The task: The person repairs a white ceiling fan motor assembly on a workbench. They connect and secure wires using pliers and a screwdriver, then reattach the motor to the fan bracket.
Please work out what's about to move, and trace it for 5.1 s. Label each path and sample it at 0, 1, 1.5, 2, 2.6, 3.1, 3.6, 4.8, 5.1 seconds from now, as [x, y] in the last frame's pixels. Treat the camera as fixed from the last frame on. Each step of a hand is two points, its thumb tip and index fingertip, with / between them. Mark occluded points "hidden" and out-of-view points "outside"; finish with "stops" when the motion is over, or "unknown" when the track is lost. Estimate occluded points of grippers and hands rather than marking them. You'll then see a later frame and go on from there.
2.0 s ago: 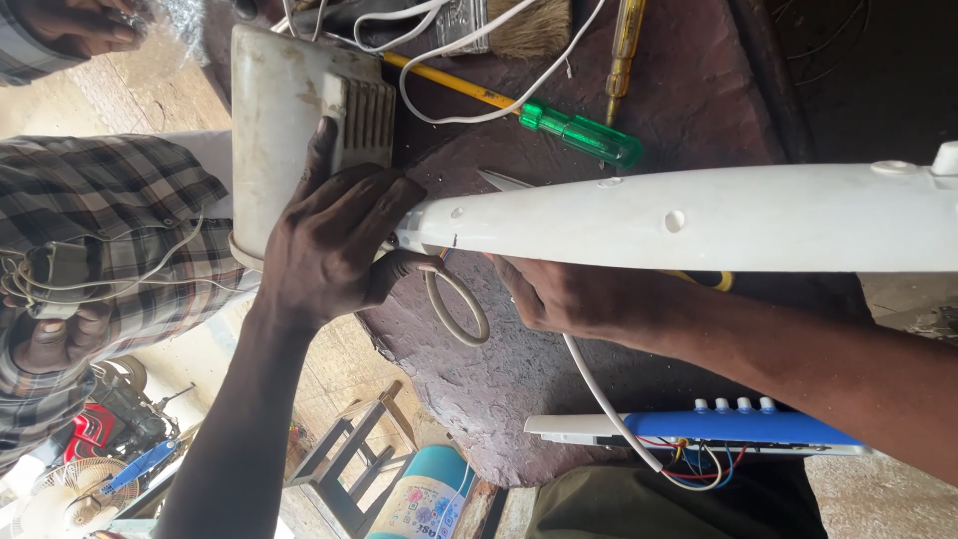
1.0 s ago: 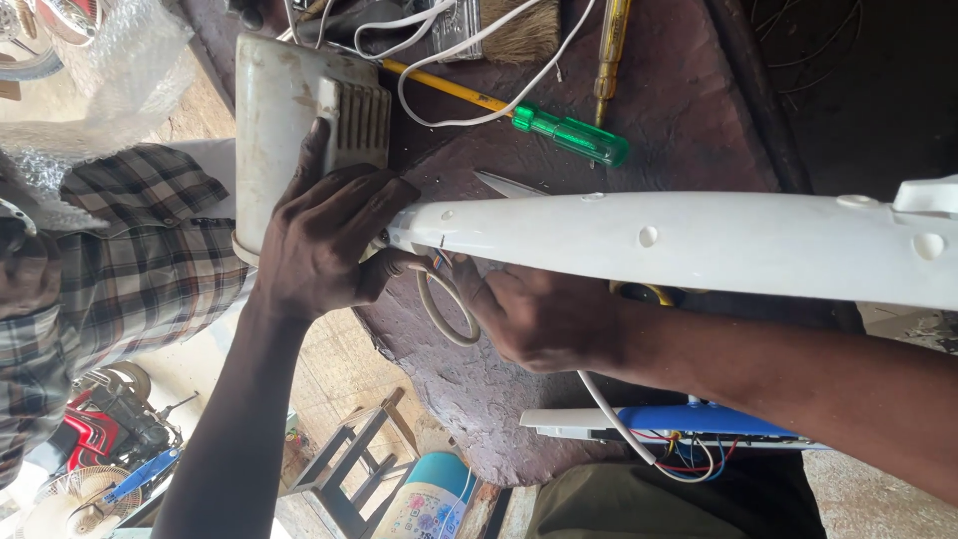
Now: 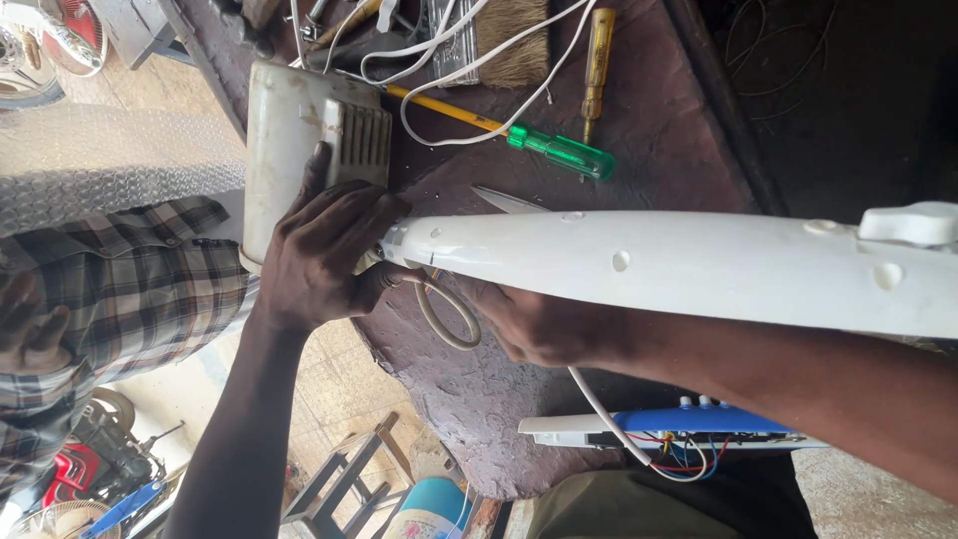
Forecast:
white fan motor with bracket arm: [422, 241] [442, 227] [432, 235] [512, 201] [457, 233] [469, 211] [470, 234] [467, 209] [467, 209]
white and blue switch panel with cord: [674, 428] [674, 428] [674, 428] [674, 428] [674, 428] [674, 428] [674, 428] [742, 516] outside
left hand: [421, 264]/[403, 206] [433, 267]/[415, 203] [417, 323]/[401, 306] [454, 379]/[449, 366] [452, 358]/[450, 341] [459, 260]/[461, 251] [461, 302]/[465, 278] [609, 490]/[604, 471] [629, 524]/[623, 504]
right hand: [486, 305]/[446, 255] [512, 289]/[482, 252] [611, 309]/[589, 270] [683, 272]/[650, 210] [653, 349]/[601, 229] [698, 339]/[607, 208] [727, 352]/[634, 214] [620, 440]/[578, 435] outside/[620, 536]

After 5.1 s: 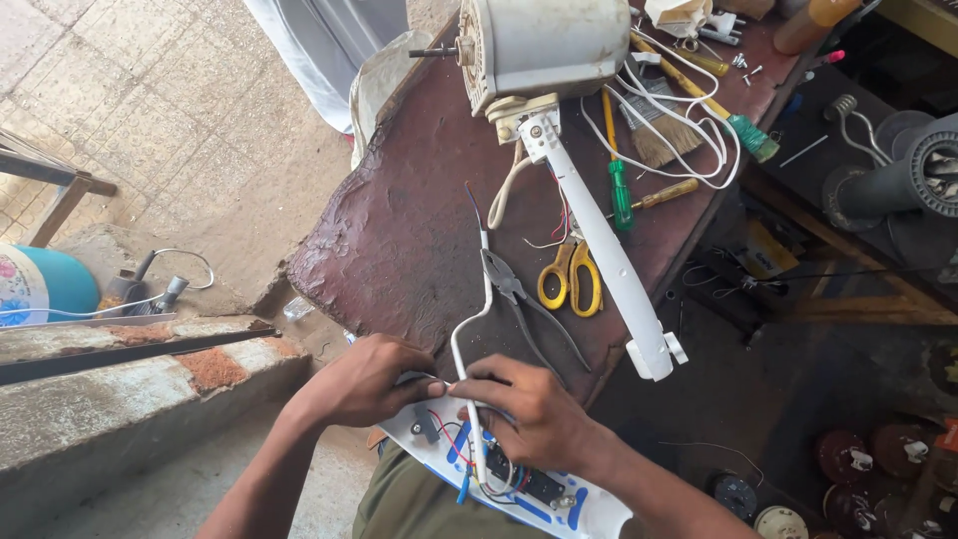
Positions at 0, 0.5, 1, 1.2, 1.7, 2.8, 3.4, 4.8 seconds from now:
white and blue switch panel with cord: [501, 472] [430, 455] [433, 309] [665, 54] [689, 49] [705, 77] stops
left hand: [440, 391]/[430, 382] [398, 416]/[382, 416] [377, 291]/[345, 250] [493, 332]/[481, 296] [514, 331]/[498, 286] [467, 279]/[431, 277] [487, 307]/[463, 284] [451, 339]/[425, 328]
right hand: [479, 410]/[456, 389] [445, 454]/[415, 407] [501, 410]/[440, 265] [681, 156]/outside [647, 76]/outside [562, 114]/[543, 6] [607, 196]/[595, 138] [592, 258]/[575, 231]

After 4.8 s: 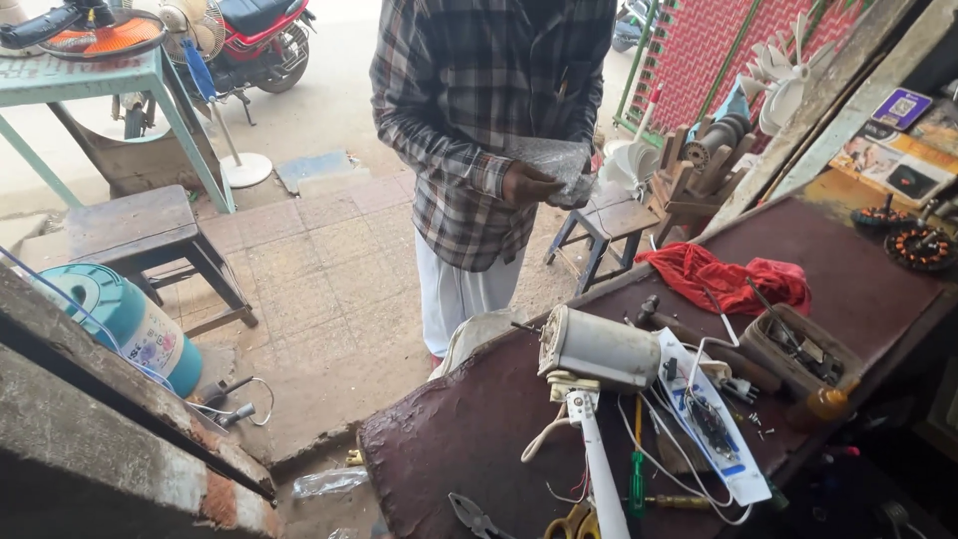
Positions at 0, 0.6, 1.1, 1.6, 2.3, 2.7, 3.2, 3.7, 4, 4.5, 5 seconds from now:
white fan motor with bracket arm: [582, 406] [582, 406] [582, 406] [582, 406] [582, 406] [582, 406] [575, 371] [551, 393] [550, 416] [528, 424] [529, 432]
grey metal pliers: [482, 524] [482, 524] [482, 524] [481, 509] [675, 465] [665, 424] stops
yellow-handled scissors: [575, 523] [575, 523] [575, 523] [575, 523] [575, 523] [575, 523] [575, 523] [575, 523] [575, 523] [574, 473] [589, 465]
right hand: [578, 455]/[575, 434] [572, 379]/[565, 359] [567, 440]/[560, 404] outside/[523, 530] outside/[699, 484] [649, 467]/[673, 440] [573, 442]/[586, 392] [547, 480]/[548, 422] [543, 501]/[546, 451] [575, 493]/[576, 470] [575, 465]/[546, 464]

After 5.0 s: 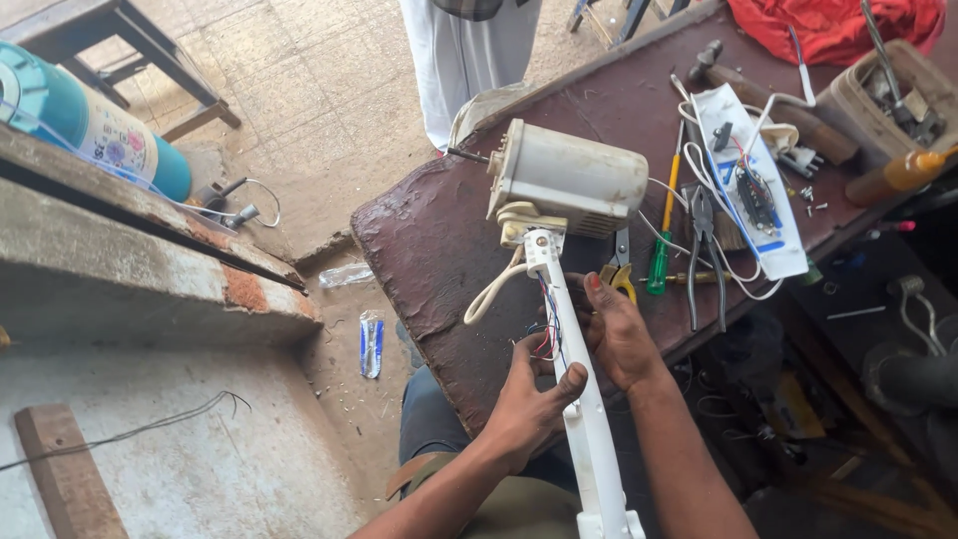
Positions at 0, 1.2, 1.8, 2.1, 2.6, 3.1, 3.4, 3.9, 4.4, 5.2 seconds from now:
white fan motor with bracket arm: [543, 252] [537, 267] [520, 252] [540, 243] [633, 239] [618, 187] [571, 155] [556, 132] [557, 127] [567, 135]
green-handled screwdriver with yellow shaft: [665, 237] [665, 237] [665, 237] [665, 237] [665, 237] [665, 237] [665, 237] [666, 289] [643, 313] [670, 304]
left hand: [583, 370]/[544, 338] [533, 305]/[525, 297] [536, 282]/[512, 239] [553, 269]/[517, 219] [568, 232]/[548, 241] [547, 247]/[556, 174] [561, 192]/[535, 130] [554, 161]/[521, 123] [553, 152]/[531, 115] [562, 171]/[543, 134]
right hand: [595, 283]/[563, 283] [536, 352]/[554, 294] [523, 336]/[539, 293] [561, 328]/[540, 284] [619, 327]/[635, 249] [615, 208]/[609, 178] [662, 226]/[674, 218] [708, 295]/[671, 295] [650, 339]/[653, 306] [659, 325]/[673, 290]

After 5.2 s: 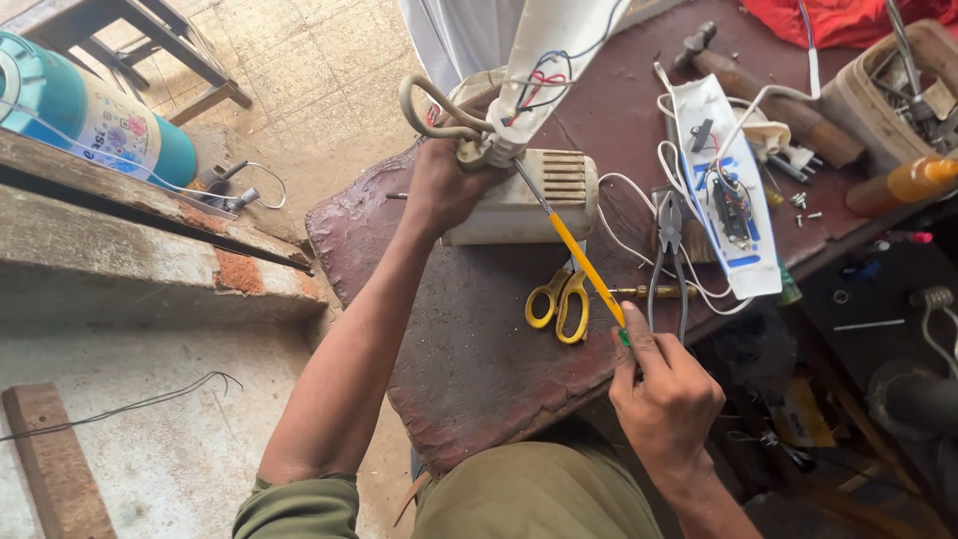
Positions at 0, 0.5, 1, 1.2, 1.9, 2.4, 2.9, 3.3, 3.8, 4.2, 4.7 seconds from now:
white fan motor with bracket arm: [509, 132] [507, 137] [502, 138] [502, 137] [515, 153] [539, 208] [539, 207] [528, 208] [520, 208] stops
green-handled screwdriver with yellow shaft: [621, 325] [608, 340] [609, 337] [609, 338] [608, 351] [675, 342] [587, 292] [562, 259] stops
left hand: [513, 170]/[494, 127] [513, 172]/[488, 120] [512, 171]/[488, 122] [513, 172]/[486, 124] [520, 188]/[493, 138] [518, 220]/[501, 184] [526, 224]/[503, 188] [524, 226]/[503, 183] [513, 223]/[495, 173] [498, 236]/[481, 226] [489, 223]/[492, 220]
right hand: [608, 347]/[626, 310] [606, 356]/[613, 323] [623, 360]/[615, 331] [627, 359]/[613, 341] [621, 371]/[609, 355] [669, 365]/[687, 353] [574, 265]/[582, 235] [532, 252]/[548, 220] [514, 244]/[525, 210] stops

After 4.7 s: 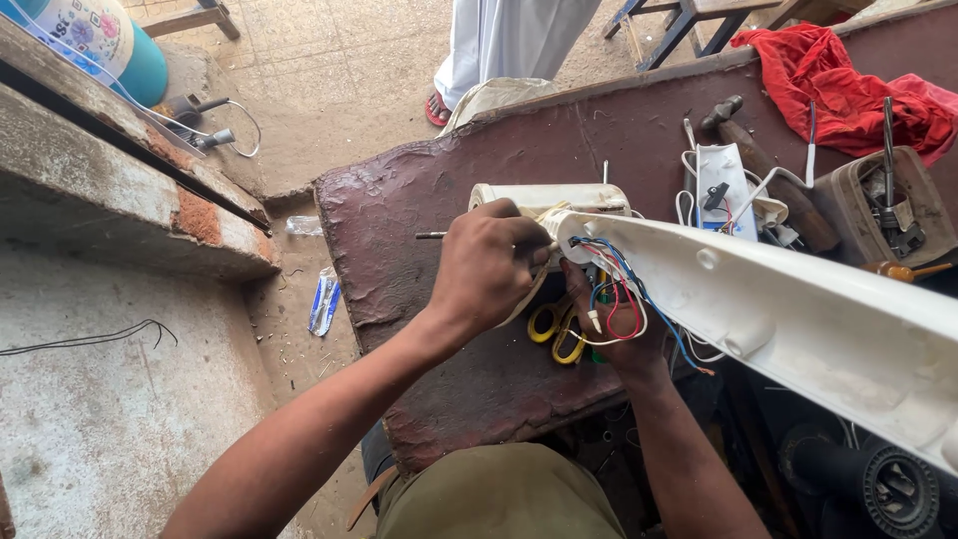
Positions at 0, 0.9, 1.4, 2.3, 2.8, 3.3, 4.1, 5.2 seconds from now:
white fan motor with bracket arm: [576, 235] [595, 226] [596, 237] [596, 230] [577, 214] [557, 214] [560, 204] [551, 215]
small amber tester screwdriver: [670, 343] [670, 343] [670, 343] [670, 343] [670, 343] [628, 332] hidden [529, 225]
left hand: [544, 246]/[545, 243] [575, 252]/[579, 230] [567, 253]/[567, 241] [559, 238]/[567, 239] [546, 215]/[553, 215] [526, 211]/[533, 212] [519, 208]/[531, 212] [516, 213]/[529, 220]
right hand: [569, 269]/[578, 246] [568, 277]/[603, 238] [569, 276]/[590, 242] [560, 269]/[579, 237] [662, 256]/[675, 241] [631, 338]/[631, 324] [647, 344]/[657, 330] [524, 276]/[544, 254]

